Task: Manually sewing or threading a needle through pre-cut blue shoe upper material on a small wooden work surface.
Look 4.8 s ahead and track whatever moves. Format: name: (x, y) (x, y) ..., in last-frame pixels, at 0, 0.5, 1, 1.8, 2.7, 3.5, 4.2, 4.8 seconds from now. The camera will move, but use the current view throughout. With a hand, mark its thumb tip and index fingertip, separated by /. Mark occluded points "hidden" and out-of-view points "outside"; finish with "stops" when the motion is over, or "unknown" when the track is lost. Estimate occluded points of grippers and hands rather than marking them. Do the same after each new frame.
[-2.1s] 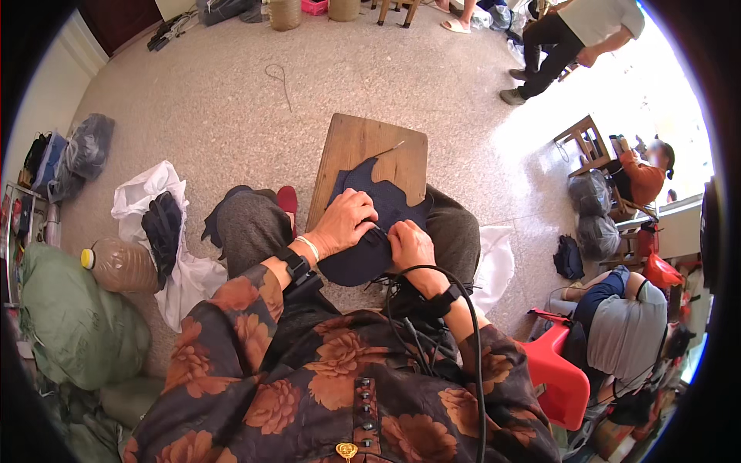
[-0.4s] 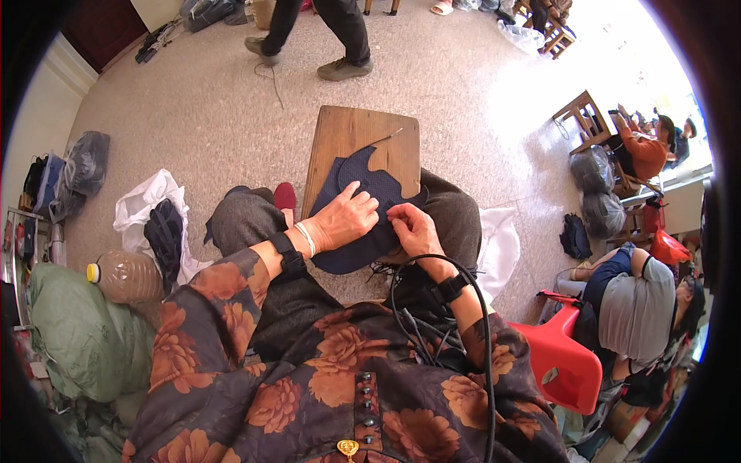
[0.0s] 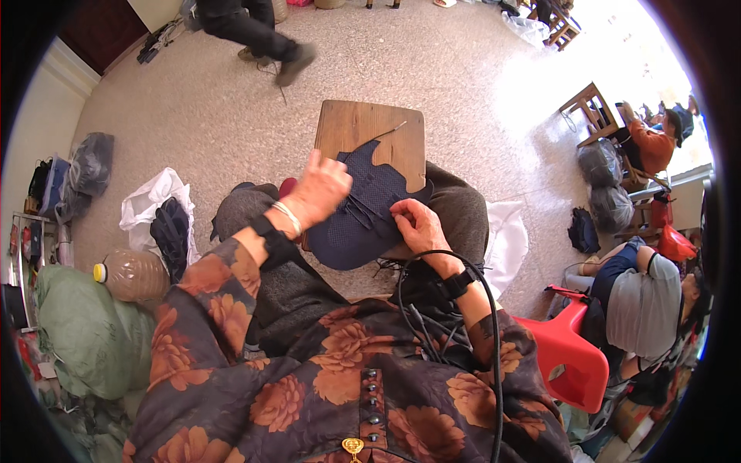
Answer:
navy blue shoe upper: (361, 211) (362, 206) (364, 215) (373, 208) stops
dark shoelace with clear tips: (364, 211) (352, 203) (369, 210) (373, 207) (370, 208) (374, 203) (372, 204) (379, 203)
left hand: (334, 190)/(335, 185) (279, 162)/(279, 155) (384, 170)/(384, 158) (333, 155)/(336, 150) (350, 195)/(349, 192) (360, 193)/(355, 192) (353, 196)/(351, 195) (362, 195)/(361, 193)
right hand: (398, 218)/(395, 211) (397, 217)/(394, 210) (385, 195)/(379, 194) (403, 182)/(398, 183) (391, 203)/(384, 200) (390, 200)/(381, 192) (391, 200)/(385, 191) (396, 196)/(391, 191)

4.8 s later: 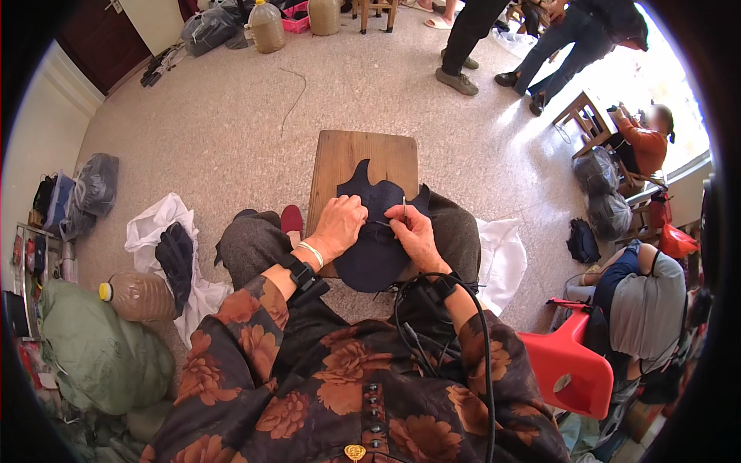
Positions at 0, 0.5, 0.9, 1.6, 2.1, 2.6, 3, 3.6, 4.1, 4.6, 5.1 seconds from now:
dark shoelace with clear tips: (376, 228) (369, 224) (384, 230) (390, 232) (386, 225) (391, 234) (390, 232) (391, 232) (390, 230) (395, 231) (390, 234)
left hand: (361, 221)/(359, 219) (360, 216)/(359, 214) (356, 219)/(361, 212) (374, 236)/(365, 215) (361, 203)/(359, 202) (379, 227)/(383, 220) (382, 229)/(378, 224) (386, 231)/(387, 219) (387, 226)/(389, 217) (385, 220)/(386, 219) (378, 216)/(380, 215)
right hand: (393, 221)/(388, 216) (379, 221)/(377, 215) (428, 224)/(428, 221) (455, 233)/(450, 232) (468, 216)/(463, 222) (414, 235)/(413, 236) (415, 227)/(418, 231) (410, 230)/(414, 233) (407, 229)/(409, 230) (413, 222)/(407, 216) (415, 224)/(408, 219)

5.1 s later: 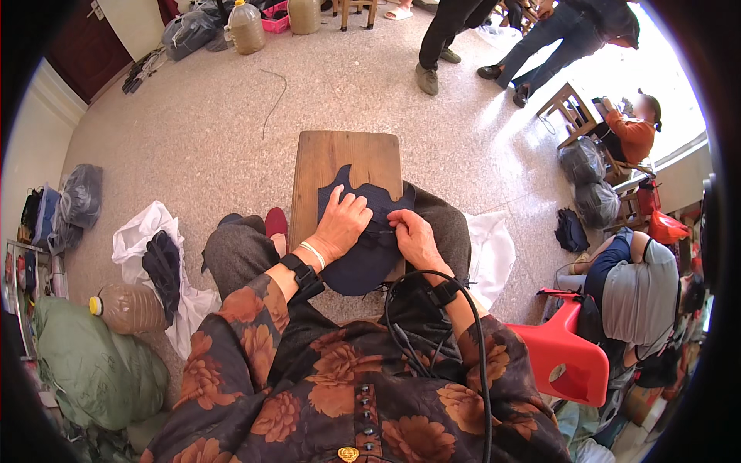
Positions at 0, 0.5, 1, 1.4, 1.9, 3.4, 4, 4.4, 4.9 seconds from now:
navy blue shoe upper: (366, 235) (359, 233) (356, 232) (355, 236) (357, 237) (366, 242) (365, 245) (379, 240) (387, 233)
dark shoelace with clear tips: (375, 234) (360, 229) (355, 226) (356, 230) (357, 231) (371, 221) (368, 221) (380, 220) (387, 214)
left hand: (362, 217)/(364, 215) (320, 194)/(317, 195) (334, 192)/(327, 187) (336, 206)/(336, 201) (337, 217)/(336, 215) (357, 216)/(353, 217) (358, 214)/(353, 215) (367, 210)/(365, 212) (198, 234)/(198, 230)
right hand: (400, 223)/(393, 218) (396, 224)/(391, 219) (370, 220)/(372, 213) (372, 216)/(379, 214) (373, 214)/(371, 209) (383, 215)/(383, 214) (378, 219)/(375, 209) (380, 210)/(384, 204) (392, 206)/(397, 207)

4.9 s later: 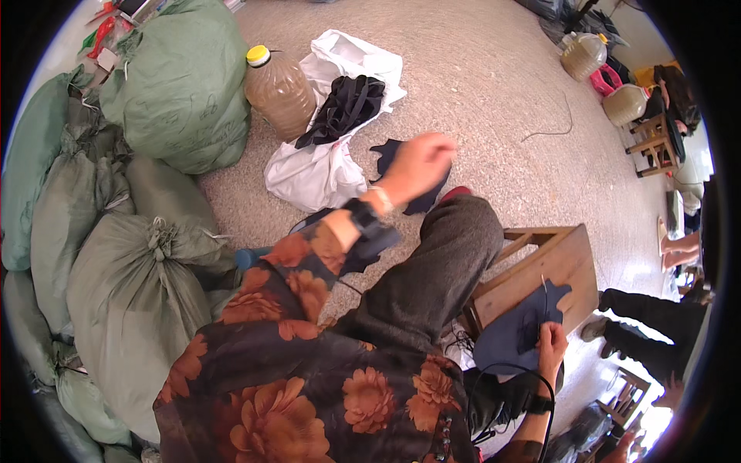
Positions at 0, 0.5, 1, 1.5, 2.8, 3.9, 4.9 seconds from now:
navy blue shoe upper: (519, 331) (525, 366) (535, 343) (516, 345) (509, 318) stops
dark shoelace with clear tips: (535, 324) hidden hidden hidden (522, 317) stops
white woven sack: (330, 133) (330, 133) (335, 124) (352, 100) (385, 1) stops
left hand: (449, 154)/(450, 150) (333, 205)/(301, 187) (324, 199)/(320, 191) (342, 133)/(341, 132) (483, 153)/(494, 142) (515, 297)/(527, 294) (515, 303)/(526, 299)
right hand: (544, 326)/(543, 330) (545, 350)/(545, 352) (544, 338)/(545, 347) (538, 333)/(536, 342) (532, 317)/(530, 321) (539, 317)/(540, 313) (541, 317)/(539, 316)

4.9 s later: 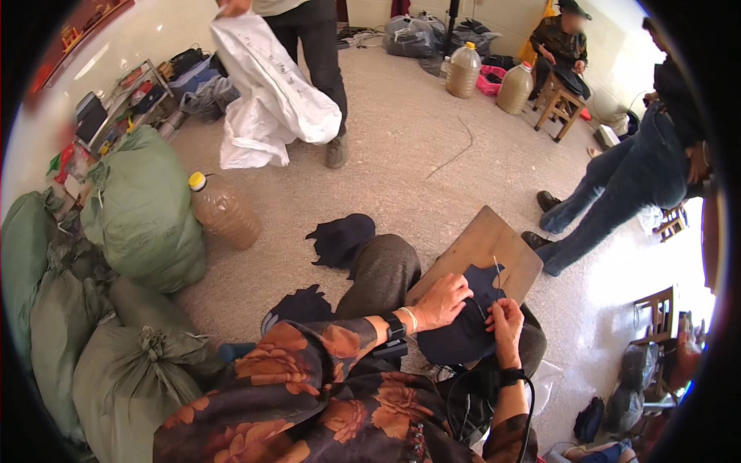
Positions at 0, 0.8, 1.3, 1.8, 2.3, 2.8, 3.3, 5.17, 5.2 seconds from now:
left hand: (461, 304)/(469, 295) (463, 305)/(469, 298) (457, 305)/(464, 296) (479, 295)/(478, 289) (463, 301)/(463, 295) (459, 300)/(460, 297) (462, 301)/(466, 293) (477, 319)/(475, 317) (477, 321)/(475, 320)
right hand: (495, 304)/(494, 305) (496, 300)/(493, 302) (504, 303)/(501, 304) (484, 307)/(486, 306) (482, 314)/(484, 310) (472, 308)/(475, 309) (481, 314)/(484, 313) (492, 308)/(494, 312) (495, 310)/(496, 313)

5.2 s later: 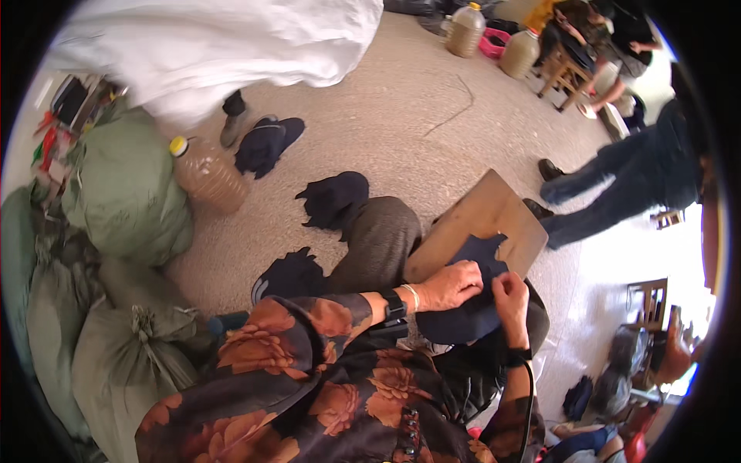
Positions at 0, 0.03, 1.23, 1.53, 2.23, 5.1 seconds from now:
dark shoelace with clear tips: (486, 294) (486, 294) (476, 292) (477, 284) (475, 288) (465, 285)
left hand: (477, 290)/(475, 288) (477, 293)/(476, 291) (473, 284)/(474, 282) (485, 268)/(484, 264) (488, 272)/(487, 275) (459, 250)/(460, 254)

